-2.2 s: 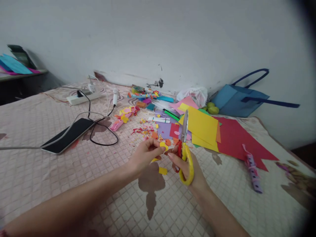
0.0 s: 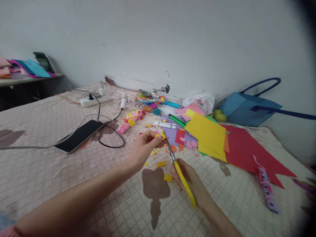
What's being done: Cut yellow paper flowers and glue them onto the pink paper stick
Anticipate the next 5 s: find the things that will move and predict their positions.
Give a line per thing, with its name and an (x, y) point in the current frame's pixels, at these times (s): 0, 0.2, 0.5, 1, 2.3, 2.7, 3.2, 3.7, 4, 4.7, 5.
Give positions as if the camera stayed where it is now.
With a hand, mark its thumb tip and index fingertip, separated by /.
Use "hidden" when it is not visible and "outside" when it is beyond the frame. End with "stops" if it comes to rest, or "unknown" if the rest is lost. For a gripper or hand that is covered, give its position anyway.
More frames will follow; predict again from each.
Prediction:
yellow and red handled scissors: (175, 163) (175, 163) (175, 163) (175, 163) (186, 156) (185, 159) (194, 154) (191, 155) stops
yellow paper flower cutout: (161, 136) (161, 136) (161, 136) (161, 136) (170, 161) (171, 162) (175, 161) (172, 161) (173, 160) (148, 129) (145, 131)
left hand: (164, 136)/(159, 140) (164, 136)/(160, 140) (163, 136)/(160, 140) (163, 136)/(159, 140) (176, 165)/(169, 165) (175, 158)/(170, 160) (175, 158)/(172, 157) (173, 161)/(172, 154) (174, 160)/(174, 158) (147, 133)/(147, 125) (145, 131)/(145, 125)
right hand: (171, 166)/(177, 176) (170, 168)/(177, 175) (171, 166)/(176, 176) (169, 167)/(175, 176) (175, 163)/(181, 160) (174, 161)/(183, 159) (178, 158)/(185, 161) stops

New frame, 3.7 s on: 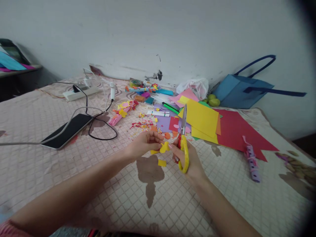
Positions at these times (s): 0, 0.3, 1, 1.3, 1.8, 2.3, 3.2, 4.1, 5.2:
yellow and red handled scissors: (183, 140) (182, 139) (182, 140) (182, 139) (183, 138) (184, 138) (183, 138) (188, 134) (172, 131)
yellow paper flower cutout: (164, 147) (165, 146) (139, 118) (137, 121) (137, 132) stops
small yellow paper rectangle: (154, 152) (154, 152) (154, 152) (154, 152) (154, 152) (154, 152) (157, 151) hidden (158, 135)
small yellow paper rectangle: (162, 163) (162, 163) (162, 163) (162, 163) (162, 163) (162, 163) (162, 163) (162, 164) (163, 151)
left hand: (165, 147)/(163, 141) (166, 146)/(166, 145) (138, 122)/(138, 114) (137, 121)/(136, 115) (131, 116)/(132, 115) (155, 152)/(157, 150) (154, 152)/(153, 151) (160, 166)/(162, 164) (155, 140)/(155, 141)
right hand: (169, 144)/(175, 146) (169, 144)/(175, 146) (168, 144)/(175, 146) (169, 144)/(175, 146) (170, 144)/(176, 145) (170, 143)/(176, 144) (171, 143)/(176, 145) (180, 137)/(184, 136) (162, 137)/(167, 138)

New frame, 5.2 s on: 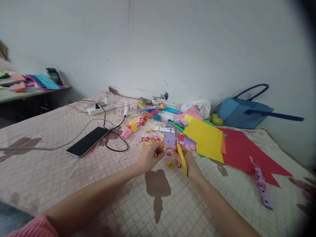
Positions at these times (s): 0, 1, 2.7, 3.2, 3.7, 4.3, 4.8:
yellow and red handled scissors: (178, 147) (186, 150) (185, 152) stops
small yellow paper rectangle: (166, 149) hidden (173, 160) stops
left hand: (164, 154)/(163, 156) (169, 166)/(169, 166) (166, 149)/(160, 159) unknown
right hand: (170, 151)/(174, 153) (176, 152)/(181, 154) (173, 157)/(178, 158) stops

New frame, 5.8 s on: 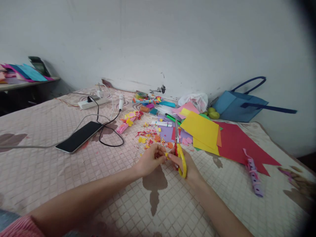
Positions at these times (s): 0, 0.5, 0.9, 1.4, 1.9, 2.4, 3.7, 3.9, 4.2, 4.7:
small yellow paper rectangle: (166, 154) (167, 154) (166, 156) (167, 156) (167, 155) (167, 157) (167, 157) (166, 156) (166, 156) (156, 134)
left hand: (168, 158)/(165, 154) (168, 155)/(164, 151) (169, 155)/(164, 157) (167, 151)/(165, 157) (168, 154)/(164, 158) (168, 153)/(163, 157) (170, 157)/(164, 158) (170, 155)/(164, 157) (170, 155)/(164, 158) (158, 134)/(154, 138)

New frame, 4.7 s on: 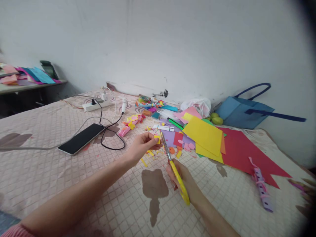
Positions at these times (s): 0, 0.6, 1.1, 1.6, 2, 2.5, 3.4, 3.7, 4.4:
yellow and red handled scissors: (177, 159) (170, 163) (170, 164) (170, 164) (170, 164) stops

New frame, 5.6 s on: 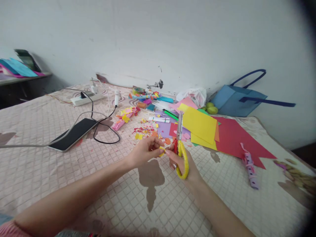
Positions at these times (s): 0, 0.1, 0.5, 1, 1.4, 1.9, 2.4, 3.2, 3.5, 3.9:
yellow and red handled scissors: (180, 145) (179, 145) (179, 145) (166, 153) stops
small yellow paper rectangle: (162, 151) (163, 154) (161, 146) (152, 131) (151, 131) (151, 131) (151, 131) (150, 130) stops
left hand: (166, 151)/(164, 148) (167, 153)/(164, 150) (163, 143)/(158, 147) (153, 129)/(150, 133) (153, 129)/(149, 133) (152, 129)/(149, 133) (152, 129)/(149, 132) (151, 127)/(149, 131) stops
right hand: (166, 150)/(170, 151) (166, 151)/(171, 152) (170, 147)/(171, 154) (159, 157)/(165, 162) stops

